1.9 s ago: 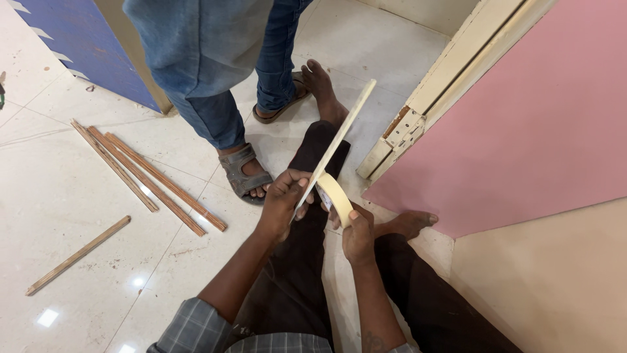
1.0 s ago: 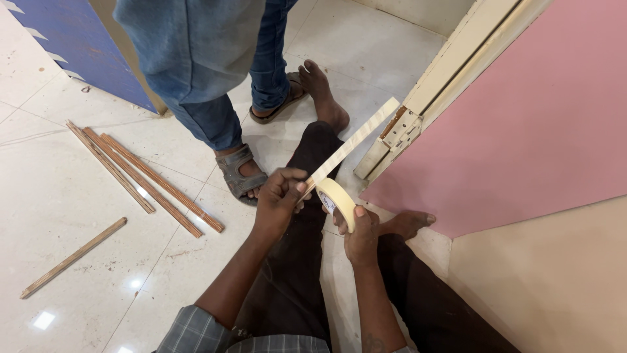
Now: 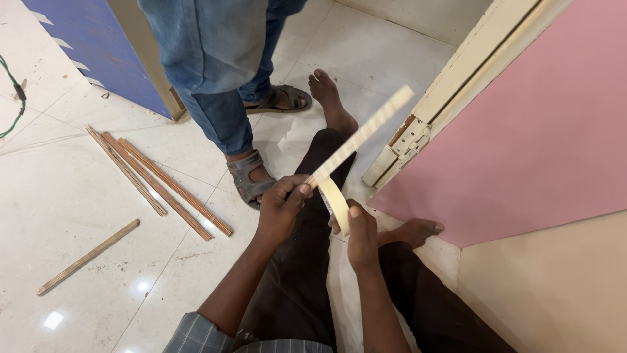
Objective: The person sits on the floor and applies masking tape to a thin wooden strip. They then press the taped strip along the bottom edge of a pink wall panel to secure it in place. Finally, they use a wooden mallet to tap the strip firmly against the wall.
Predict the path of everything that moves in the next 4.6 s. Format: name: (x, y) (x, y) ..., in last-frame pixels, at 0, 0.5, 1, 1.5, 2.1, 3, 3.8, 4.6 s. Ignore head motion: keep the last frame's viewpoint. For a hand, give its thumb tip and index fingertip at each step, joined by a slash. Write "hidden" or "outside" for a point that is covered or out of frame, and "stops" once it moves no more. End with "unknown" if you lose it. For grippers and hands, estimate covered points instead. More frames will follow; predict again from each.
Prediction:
thin wooden strip wrapped in masking tape: (351, 146) (355, 154) (349, 154) (353, 162) (348, 153) (356, 144) (359, 166) (355, 147)
roll of cream masking tape: (334, 205) (337, 210) (324, 211) (329, 215) (328, 215) (330, 219) (338, 219) (330, 217)
left hand: (305, 185)/(311, 181) (309, 189)/(319, 188) (297, 194)/(302, 189) (299, 197)/(311, 190) (295, 190)/(303, 188) (300, 198)/(305, 192) (305, 199)/(317, 193) (293, 196)/(304, 194)
right hand: (355, 208)/(333, 221) (355, 209)/(343, 225) (339, 216)/(330, 232) (349, 218)/(338, 233) (352, 221)/(335, 234) (350, 229)/(334, 243) (363, 227)/(344, 244) (358, 224)/(330, 228)

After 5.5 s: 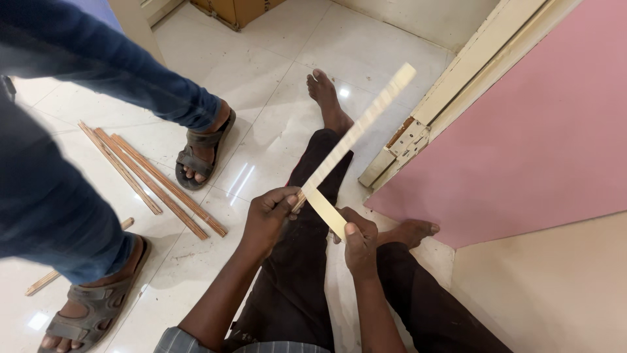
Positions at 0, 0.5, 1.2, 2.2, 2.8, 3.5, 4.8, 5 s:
thin wooden strip wrapped in masking tape: (352, 137) (360, 147) (357, 138) (344, 130) (341, 122) (346, 125) (349, 124) (340, 128)
roll of cream masking tape: (330, 217) (338, 209) (332, 210) (335, 193) (326, 184) (321, 190) (320, 172) (318, 188)
left hand: (297, 196)/(304, 192) (304, 193)/(314, 189) (300, 191)/(308, 186) (305, 178)/(312, 171) (308, 177)/(313, 172) (303, 176)/(307, 176) (313, 173)/(318, 173) (310, 190)/(311, 185)
right hand: (351, 221)/(331, 228) (356, 212)/(338, 225) (359, 212)/(339, 224) (361, 199)/(337, 206) (344, 192)/(337, 201) (332, 192)/(323, 200) (324, 172)/(318, 169) (322, 191)/(317, 185)

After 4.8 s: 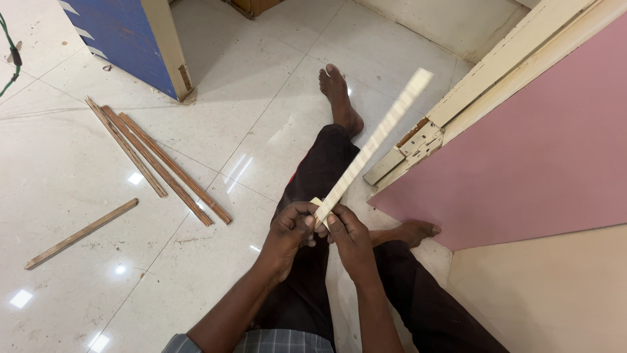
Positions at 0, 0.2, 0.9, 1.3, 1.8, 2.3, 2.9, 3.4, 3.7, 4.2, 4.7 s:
thin wooden strip wrapped in masking tape: (371, 146) (361, 156) (362, 157) (330, 153) (297, 170) (327, 182) (370, 181) (352, 171) (340, 164) (381, 194) (367, 163)
roll of cream masking tape: (323, 212) (320, 244) (340, 237) (341, 225) (351, 247) (383, 245) (421, 242) (383, 258) (383, 264) (461, 277) (412, 258)
left hand: (313, 215)/(320, 212) (307, 251)/(310, 238) (309, 245)/(309, 225) (318, 226)/(308, 213) (312, 239)/(311, 239) (370, 233)/(373, 234) (408, 227)/(406, 232) (392, 221)/(395, 224) (386, 217)/(387, 218) (408, 258)/(411, 258) (414, 214)/(418, 214)
right hand: (330, 214)/(320, 206) (327, 253)/(319, 237) (316, 247)/(322, 231) (312, 242)/(317, 223) (339, 266)/(336, 244) (411, 245)/(413, 243) (408, 250)/(411, 243) (403, 259)/(385, 256) (416, 258)/(392, 258) (517, 278)/(485, 259) (449, 264)/(441, 244)

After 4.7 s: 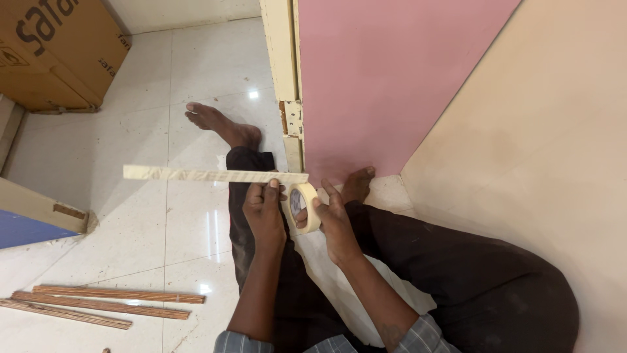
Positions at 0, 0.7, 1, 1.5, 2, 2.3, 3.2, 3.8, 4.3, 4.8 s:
thin wooden strip wrapped in masking tape: (216, 176) (258, 183) (251, 177) (249, 182) (258, 185) (234, 194) (251, 173) (261, 193) (238, 184) (264, 189)
roll of cream masking tape: (305, 207) (343, 195) (339, 195) (351, 180) (331, 208) (312, 205) (331, 204) (324, 198) (306, 215) (325, 203)
left hand: (274, 182)/(280, 179) (302, 207)/(309, 201) (294, 203)/(298, 202) (293, 200)/(297, 203) (295, 199)/(302, 197) (286, 188)/(289, 184) (290, 204)/(292, 201) (294, 202)/(299, 201) (278, 194)/(281, 199) (294, 213)/(302, 207)
right hand: (320, 195)/(324, 181) (371, 174)/(344, 170) (341, 185)/(359, 164) (348, 180)/(357, 154) (346, 177)/(336, 174) (330, 191)/(312, 182) (351, 176)/(342, 175) (354, 174)/(321, 185) (311, 197)/(311, 184) (334, 180)/(331, 174)

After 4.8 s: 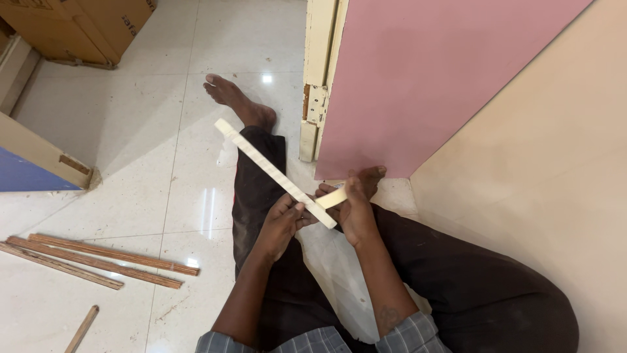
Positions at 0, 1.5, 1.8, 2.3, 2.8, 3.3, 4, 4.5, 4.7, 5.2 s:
thin wooden strip wrapped in masking tape: (275, 174) (149, 131) (90, 157) (130, 184) (142, 187) (193, 189) (172, 194) (313, 143) (337, 132) (342, 173)
roll of cream masking tape: (333, 198) (261, 247) (223, 249) (155, 253) stops
left hand: (303, 204)/(311, 198) (211, 224)/(203, 213) (182, 229)/(177, 215) (223, 228)/(213, 214) (231, 229)/(221, 213) (240, 251)/(217, 208) outside (299, 203)/(297, 195) (313, 182)/(313, 180) (288, 183)/(296, 183)
right hand: (350, 176)/(346, 170) (244, 226)/(243, 225) (194, 248)/(188, 233) (231, 221)/(233, 221) (253, 200)/(245, 212) (260, 216)/(257, 216) (245, 224)/(239, 220) (377, 162)/(375, 162) (410, 136)/(403, 138) (417, 169)/(395, 171)

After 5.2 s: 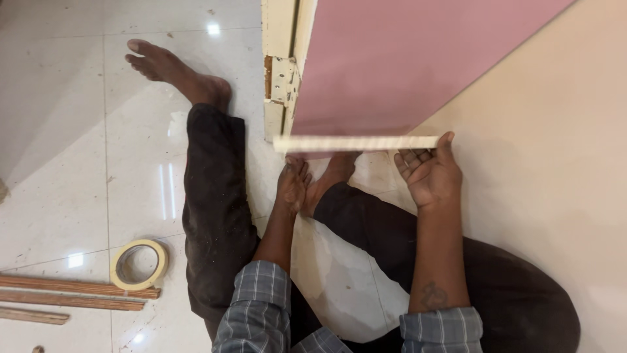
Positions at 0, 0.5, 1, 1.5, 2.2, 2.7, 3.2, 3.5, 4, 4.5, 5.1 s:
thin wooden strip wrapped in masking tape: (361, 143) (358, 170) (420, 201) (425, 207) (419, 211) (422, 212) (430, 209) (430, 203) (425, 206) (423, 214) (431, 207)
left hand: (291, 157)/(295, 155) (331, 158)/(332, 159) (320, 151)/(318, 161) (317, 146)/(320, 152) (370, 171)/(375, 157) (342, 174)/(316, 180) (353, 170)/(356, 163) (258, 194)/(255, 196) (372, 192)/(371, 162) (388, 197)/(387, 187) (270, 205)/(242, 204)
right hand: (452, 134)/(422, 138) (426, 148)/(406, 150) (398, 121)/(396, 137) (386, 125)/(383, 135) (381, 129)/(377, 142) (384, 130)/(383, 139) (390, 132)/(388, 141) (393, 131)/(392, 138) (393, 132)/(391, 138) (391, 132)/(390, 139) (399, 129)/(396, 137)

